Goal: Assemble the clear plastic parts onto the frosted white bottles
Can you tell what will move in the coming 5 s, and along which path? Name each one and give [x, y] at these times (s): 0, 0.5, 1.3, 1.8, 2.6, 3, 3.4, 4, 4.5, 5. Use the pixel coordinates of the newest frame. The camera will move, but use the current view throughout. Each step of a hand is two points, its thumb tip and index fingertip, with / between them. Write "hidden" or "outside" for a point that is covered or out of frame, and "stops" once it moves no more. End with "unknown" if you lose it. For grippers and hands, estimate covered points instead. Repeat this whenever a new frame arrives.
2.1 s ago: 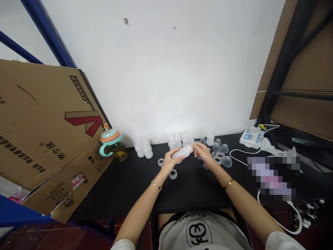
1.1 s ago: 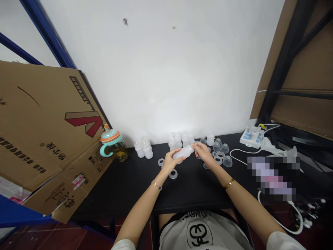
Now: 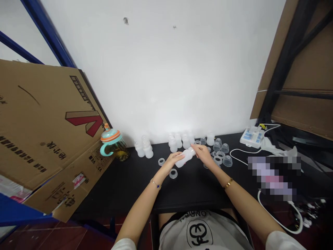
left hand: [185, 155]/[188, 155] [188, 159]/[189, 156] [189, 162]/[189, 156] [189, 163]/[188, 154] [188, 162]/[187, 152] [187, 161]/[186, 152] stops

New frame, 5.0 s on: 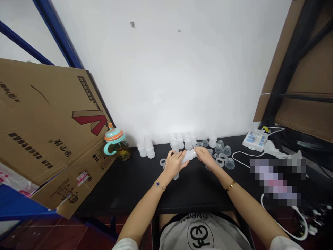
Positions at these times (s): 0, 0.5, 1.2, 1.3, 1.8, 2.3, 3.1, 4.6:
frosted white baby bottle with nipple collar: [188, 156] [187, 155] [175, 148] [175, 148] [182, 154] stops
clear plastic dome cap: hidden hidden [209, 152] [209, 152] [209, 152] [209, 152] [207, 152] [205, 141]
left hand: [187, 160]/[188, 151] [186, 159]/[186, 150] [178, 150]/[174, 144] [178, 149]/[174, 145] [185, 154]/[181, 150] [184, 154]/[181, 151] [186, 155]/[181, 151] [186, 156]/[182, 151]
right hand: [194, 147]/[198, 155] [193, 146]/[198, 155] [195, 144]/[195, 152] [192, 147]/[193, 153] [185, 157]/[184, 156] [186, 155]/[185, 155] [209, 148]/[208, 148] [203, 142]/[205, 136]

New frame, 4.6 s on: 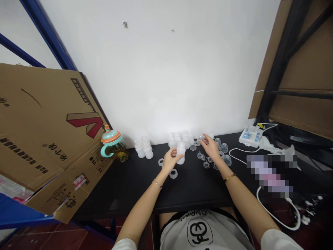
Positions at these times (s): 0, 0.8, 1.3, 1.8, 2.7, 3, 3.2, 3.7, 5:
clear plastic dome cap: [202, 140] [200, 141] [199, 141] [196, 143] [193, 145] [192, 146] [192, 146] [190, 147] [189, 147]
right hand: [200, 140]/[202, 134] [198, 140]/[198, 135] [197, 141]/[199, 136] [199, 138]/[199, 141] [196, 141]/[197, 140] [194, 142]/[195, 140] [194, 143]/[194, 141] stops

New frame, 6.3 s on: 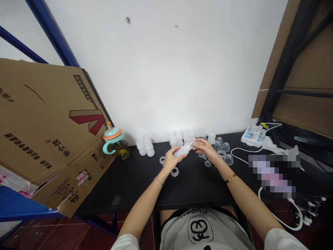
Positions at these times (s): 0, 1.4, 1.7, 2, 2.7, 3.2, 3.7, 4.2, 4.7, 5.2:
left hand: [186, 155]/[182, 148] [186, 155]/[182, 148] [186, 155]/[182, 148] [187, 155]/[183, 149] [185, 155]/[181, 147] [183, 155]/[181, 147] [177, 147]/[174, 144] [180, 152]/[175, 146] [178, 151]/[173, 146] [177, 148]/[173, 146]
right hand: [193, 144]/[194, 141] [193, 144]/[194, 141] [192, 144]/[194, 141] [193, 145]/[194, 141] [193, 147]/[193, 140] [193, 149]/[191, 142] [190, 149]/[190, 147] [191, 151]/[190, 144] stops

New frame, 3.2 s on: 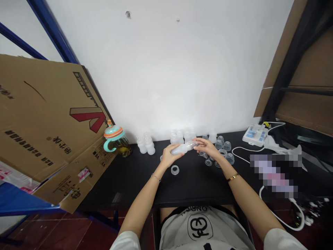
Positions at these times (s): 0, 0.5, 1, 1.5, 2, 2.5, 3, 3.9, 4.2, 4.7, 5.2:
left hand: [184, 154]/[182, 145] [178, 146]/[175, 142] [181, 150]/[175, 145] [179, 150]/[174, 144] [178, 146]/[174, 144] [179, 147]/[175, 145] [180, 148]/[175, 146] [181, 149]/[176, 146] [183, 150]/[177, 146] stops
right hand: [194, 148]/[192, 140] [191, 148]/[191, 146] [191, 149]/[190, 142] [190, 149]/[190, 142] [189, 150]/[189, 144] [190, 151]/[191, 145] [191, 150]/[191, 145] [192, 146]/[192, 149] [193, 144]/[197, 153] stops

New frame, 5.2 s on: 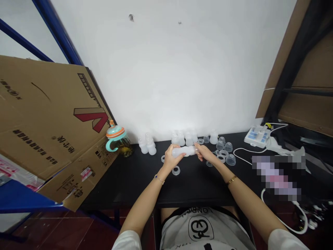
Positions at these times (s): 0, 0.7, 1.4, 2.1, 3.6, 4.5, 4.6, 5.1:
clear plastic dome cap: [195, 150] [195, 150] [195, 150] [195, 152] hidden [196, 143] [196, 142] [185, 138]
left hand: [185, 153]/[180, 149] [181, 148]/[179, 150] [180, 147]/[179, 151] [181, 147]/[181, 152] [183, 152]/[179, 150] [186, 155]/[183, 146] [186, 154]/[183, 146] [188, 152]/[185, 154]

